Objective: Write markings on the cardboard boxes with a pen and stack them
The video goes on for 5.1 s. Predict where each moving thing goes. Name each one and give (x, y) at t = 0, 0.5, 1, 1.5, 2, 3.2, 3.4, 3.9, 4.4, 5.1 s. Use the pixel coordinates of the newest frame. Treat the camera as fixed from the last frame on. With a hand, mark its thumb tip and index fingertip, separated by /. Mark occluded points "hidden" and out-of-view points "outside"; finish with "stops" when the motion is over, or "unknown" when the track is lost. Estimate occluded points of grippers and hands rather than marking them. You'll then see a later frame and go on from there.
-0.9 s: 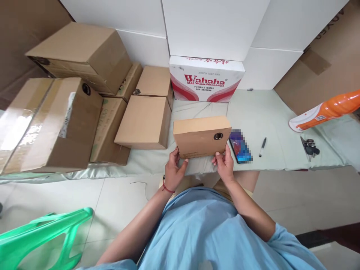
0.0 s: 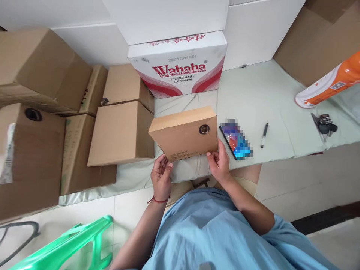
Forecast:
small flat printed cardboard box: (184, 133) (196, 128) (189, 145) (190, 146) (201, 140) (191, 165) (192, 164) (181, 157) (183, 141) (184, 140)
pen with black tip: (264, 135) (264, 135) (264, 135) (264, 135) (264, 135) (264, 135) (264, 135) (264, 135) (266, 131) (251, 127)
left hand: (171, 163)/(167, 155) (180, 177)/(171, 162) (160, 189)/(145, 170) (164, 175)/(149, 160) (181, 184)/(174, 167) (128, 191)/(136, 177) (119, 188)/(143, 173) (155, 165)/(148, 162) (186, 150)/(186, 144) (192, 145)/(191, 129)
right hand: (207, 153)/(215, 137) (210, 153)/(217, 137) (221, 154)/(223, 139) (219, 152)/(218, 142) (226, 143)/(224, 137) (226, 158)/(225, 143) (226, 150)/(223, 144) (214, 131)/(212, 134) (261, 134)/(267, 128) (247, 119)/(250, 126)

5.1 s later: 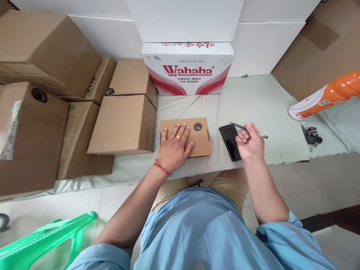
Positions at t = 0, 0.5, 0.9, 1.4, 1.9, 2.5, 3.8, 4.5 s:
pen with black tip: (249, 130) (207, 128) (204, 127) (200, 126) (194, 128) (194, 126) (188, 128) (177, 129)
right hand: (246, 123)/(247, 130) (199, 122)/(199, 124) (202, 124)/(200, 126) (201, 123)/(200, 126) (198, 125)/(197, 128) (203, 123)/(202, 125) (207, 126)/(207, 129) (201, 127)/(201, 130)

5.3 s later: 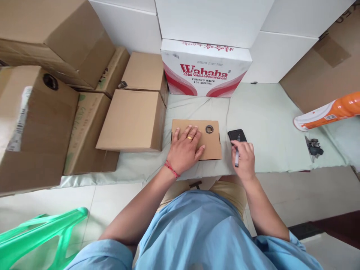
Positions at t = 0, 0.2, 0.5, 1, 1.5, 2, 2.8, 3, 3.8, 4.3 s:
small flat printed cardboard box: (196, 140) (196, 140) (196, 140) (197, 141) (204, 139) (206, 142) (206, 142) (206, 142) (204, 155) (223, 156)
pen with black tip: (237, 156) (227, 158) stops
black smartphone: (238, 141) (238, 141) (241, 147) (246, 149) (242, 143) (217, 143) (252, 150) (253, 154) stops
left hand: (203, 145)/(201, 132) (203, 145)/(201, 132) (202, 145)/(201, 133) (192, 161)/(200, 142) (200, 159)/(204, 141) (197, 155)/(200, 139) (200, 159)/(202, 140) (202, 161)/(201, 141) (179, 161)/(167, 155) (188, 169)/(182, 161)
right hand: (234, 148)/(229, 142) (234, 155)/(229, 144) (232, 155)/(248, 146) (236, 157)/(250, 150) (228, 155)/(244, 142) (205, 157)/(224, 138) (243, 157)/(258, 150) (245, 160)/(260, 153) (207, 172)/(204, 160) (224, 173)/(223, 157)

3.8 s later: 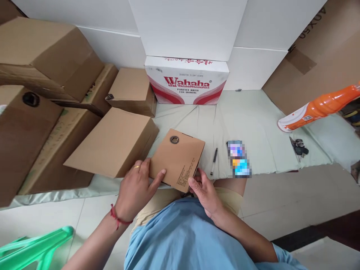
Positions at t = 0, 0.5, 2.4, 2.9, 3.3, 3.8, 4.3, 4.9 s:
small flat printed cardboard box: (178, 159) (188, 158) (263, 96) (260, 98) stops
plain taped cardboard box with torn corner: (114, 143) (114, 143) hidden hidden (127, 137) (149, 135) (155, 136) (164, 147)
left hand: (164, 168)/(153, 162) (170, 175)/(166, 167) unknown
right hand: (190, 177)/(191, 166) (206, 177)/(208, 161) (255, 106)/(259, 102) (255, 110)/(256, 108) (251, 110)/(251, 106) (186, 155)/(186, 144) (195, 153)/(194, 151) (201, 158)/(199, 153)

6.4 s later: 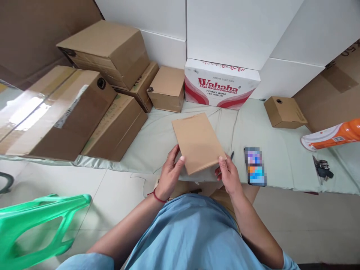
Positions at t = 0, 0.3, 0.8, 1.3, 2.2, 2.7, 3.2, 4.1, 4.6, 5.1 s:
plain taped cardboard box with torn corner: (198, 143) (214, 137) (198, 133) (186, 137) (166, 150) (203, 155) (199, 153) (206, 145) stops
pen with black tip: (232, 156) (232, 156) (232, 156) (232, 156) (232, 156) (232, 156) (232, 156) (241, 144) (215, 112) (214, 115)
left hand: (183, 158)/(180, 144) (195, 177)/(191, 156) (173, 157)/(179, 145) (174, 153)/(174, 155) unknown
right hand: (220, 157)/(218, 151) (222, 164)/(222, 156) (220, 166)/(226, 149) (211, 177)/(210, 162) (193, 199)/(189, 197) (199, 187)/(197, 176) unknown

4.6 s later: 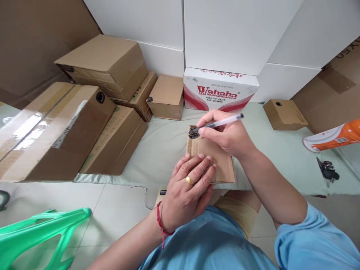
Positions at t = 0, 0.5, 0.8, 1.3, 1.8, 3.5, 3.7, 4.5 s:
plain taped cardboard box with torn corner: (210, 155) (210, 155) (210, 155) (210, 155) (210, 155) (227, 120) (229, 120) (234, 118)
pen with black tip: (218, 124) (216, 125) (215, 126) (220, 122) (219, 122) (230, 157) stops
black smartphone: (262, 175) (262, 175) (262, 175) (262, 175) (262, 175) (262, 175) (259, 168) (260, 171)
left hand: (209, 183)/(219, 167) (211, 182)/(218, 167) (211, 182)/(218, 166) (212, 182)/(218, 167) (212, 182)/(218, 167) (225, 128)/(212, 120) unknown
right hand: (201, 130)/(203, 130) (198, 131)/(198, 135) (200, 133)/(201, 137) (205, 125)/(205, 130) (206, 126)/(207, 131) (246, 148)/(256, 133) (251, 170)/(267, 164) (250, 175)/(269, 174)

